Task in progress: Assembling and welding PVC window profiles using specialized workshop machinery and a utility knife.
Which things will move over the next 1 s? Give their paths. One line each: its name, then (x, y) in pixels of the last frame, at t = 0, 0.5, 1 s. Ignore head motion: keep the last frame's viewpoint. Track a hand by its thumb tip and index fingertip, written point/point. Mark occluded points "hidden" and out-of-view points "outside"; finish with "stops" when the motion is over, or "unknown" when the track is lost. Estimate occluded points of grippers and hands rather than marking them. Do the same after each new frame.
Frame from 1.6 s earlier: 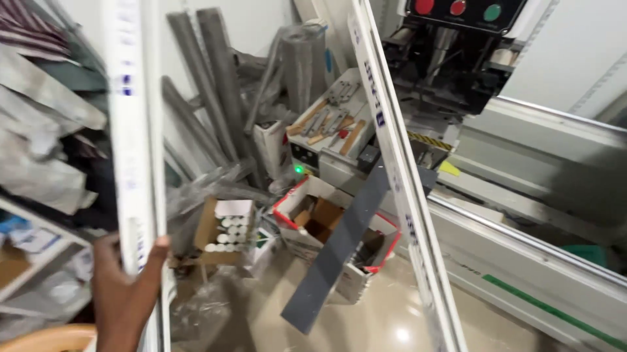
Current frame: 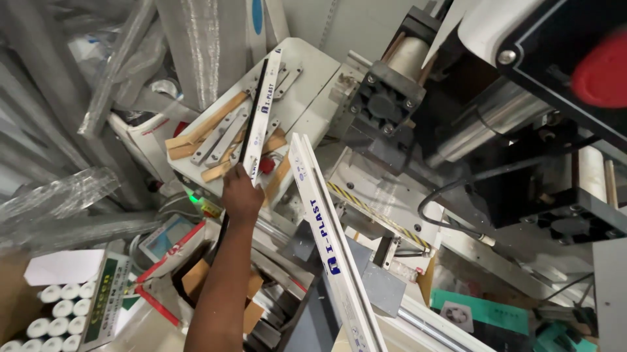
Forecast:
white PVC window profile: (250, 161) (234, 245) (234, 245)
left hand: (259, 186)/(242, 169) (356, 323)/(344, 313) outside

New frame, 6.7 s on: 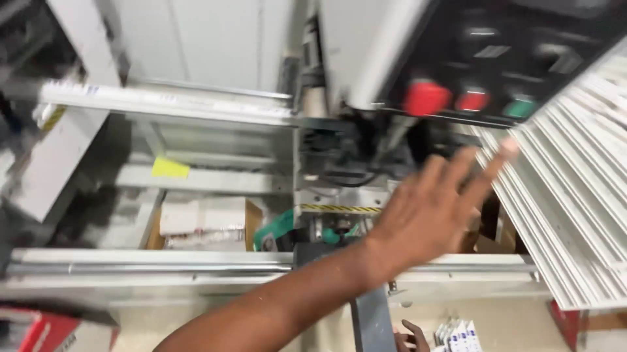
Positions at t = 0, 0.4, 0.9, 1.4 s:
left hand: (463, 205)/(502, 145) (453, 158)/(534, 104) (444, 155)/(479, 128) (390, 302)/(384, 269)
right hand: (394, 329)/(403, 323) (394, 292)/(394, 285) (392, 285)/(384, 286) (395, 279)/(388, 279)

